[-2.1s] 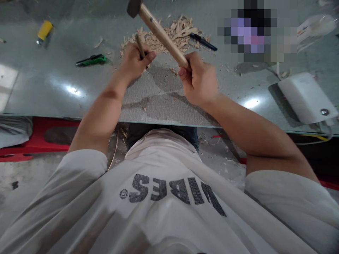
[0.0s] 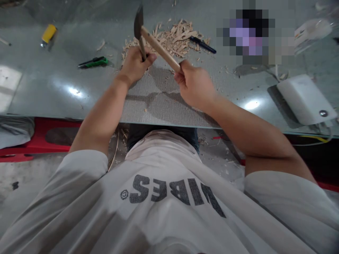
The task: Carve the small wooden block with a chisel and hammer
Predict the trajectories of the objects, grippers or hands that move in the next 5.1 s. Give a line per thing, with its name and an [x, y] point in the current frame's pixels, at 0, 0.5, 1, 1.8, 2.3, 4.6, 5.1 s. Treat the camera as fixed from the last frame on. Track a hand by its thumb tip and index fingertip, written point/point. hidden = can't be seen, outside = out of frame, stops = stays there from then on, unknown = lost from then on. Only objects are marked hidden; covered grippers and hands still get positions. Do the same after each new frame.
wooden-handled hammer: [157, 47] [168, 22] [167, 25] [161, 39] [164, 39] [172, 23] [176, 20]
slim chisel: [143, 52] [142, 50] [146, 54] [147, 51] [148, 52] [151, 49] [151, 50]
right hand: [173, 74]/[177, 75] [179, 64]/[183, 70] [177, 65]/[184, 71] [177, 69]/[184, 73] [179, 67]/[191, 72] [184, 59]/[193, 68] unknown

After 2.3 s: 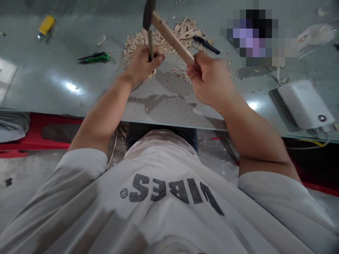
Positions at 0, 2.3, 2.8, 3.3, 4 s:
wooden-handled hammer: [168, 36] [177, 20] [182, 17] [188, 13] [223, 7]
left hand: [163, 55]/[153, 66] [166, 52]/[154, 62] [167, 52]/[156, 61] [166, 44]/[157, 65] [164, 48]/[157, 65]
right hand: [183, 66]/[194, 72] [188, 58]/[196, 68] unknown

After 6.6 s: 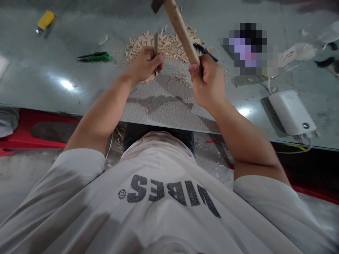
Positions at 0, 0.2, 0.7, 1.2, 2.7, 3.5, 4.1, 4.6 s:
wooden-handled hammer: [179, 27] [178, 27] [176, 30] [178, 29] [180, 37] [186, 28] [174, 41] [173, 42]
left hand: [167, 52]/[160, 70] [166, 50]/[159, 70] [167, 48]/[158, 67] [168, 55]/[157, 71] [166, 58]/[155, 72] [164, 56]/[155, 72] [165, 52]/[155, 69] [166, 55]/[154, 72]
right hand: [188, 61]/[194, 74] [187, 62]/[193, 75] [186, 64]/[191, 76] [188, 64]/[192, 74] [192, 67]/[198, 78] [196, 63]/[196, 76] [186, 68]/[194, 80] [187, 70]/[191, 79]

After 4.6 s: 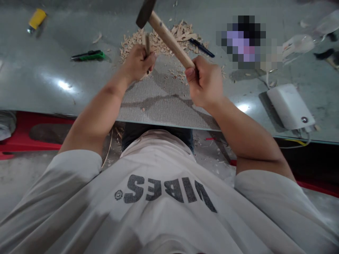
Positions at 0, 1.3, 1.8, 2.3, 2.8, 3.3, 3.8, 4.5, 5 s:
wooden-handled hammer: [167, 37] [165, 41] [165, 41] [175, 31] [176, 30] [169, 36] [168, 38] [170, 30] [177, 32]
right hand: [182, 67]/[187, 76] [183, 68]/[189, 75] [183, 67]/[187, 75] [190, 62]/[192, 71] [192, 61]/[192, 71] [189, 64]/[192, 74] [187, 66]/[189, 72] stops

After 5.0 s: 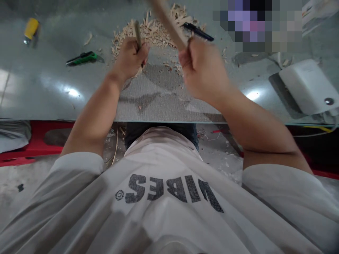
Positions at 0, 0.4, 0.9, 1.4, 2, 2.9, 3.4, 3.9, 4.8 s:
wooden-handled hammer: [166, 18] [155, 27] [157, 19] [159, 22] [158, 23] [152, 23] [175, 13] [154, 45] [159, 30]
slim chisel: [139, 40] [138, 41] [139, 42] [135, 40] [131, 38] [137, 43] [137, 41] [137, 50] [137, 43]
left hand: [151, 41]/[143, 62] [150, 41]/[141, 62] [154, 49]/[146, 58] [149, 39]/[146, 58] [143, 26]/[138, 55] [144, 47]/[144, 57] [146, 50]/[144, 59] [145, 51]/[142, 64] [145, 43]/[141, 57]
right hand: [180, 53]/[181, 62] [179, 59]/[183, 67] [179, 52]/[189, 60] [179, 53]/[188, 61] [179, 54]/[188, 62] [177, 55]/[182, 60] [181, 48]/[190, 61] [172, 62]/[183, 69] [173, 60]/[189, 67]

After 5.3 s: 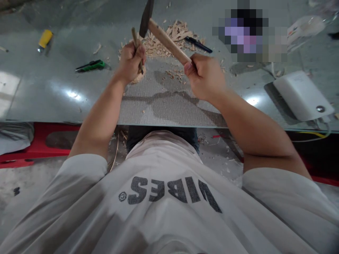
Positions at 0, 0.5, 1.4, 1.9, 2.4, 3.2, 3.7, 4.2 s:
wooden-handled hammer: [165, 41] [163, 41] [166, 32] [168, 30] [189, 26] [194, 23] [164, 43] [168, 27]
slim chisel: [138, 49] [143, 53] [146, 55] [145, 53] stops
left hand: [143, 44]/[139, 56] [148, 55]/[147, 66] [149, 60]/[149, 69] [149, 59]/[149, 67] [152, 56]/[147, 64] [151, 54]/[146, 63] unknown
right hand: [178, 64]/[191, 75] [183, 65]/[191, 73] [186, 60]/[195, 68] [188, 58]/[195, 66] [194, 51]/[198, 62] [190, 54]/[194, 64] [179, 63]/[191, 74] [186, 55]/[189, 68]

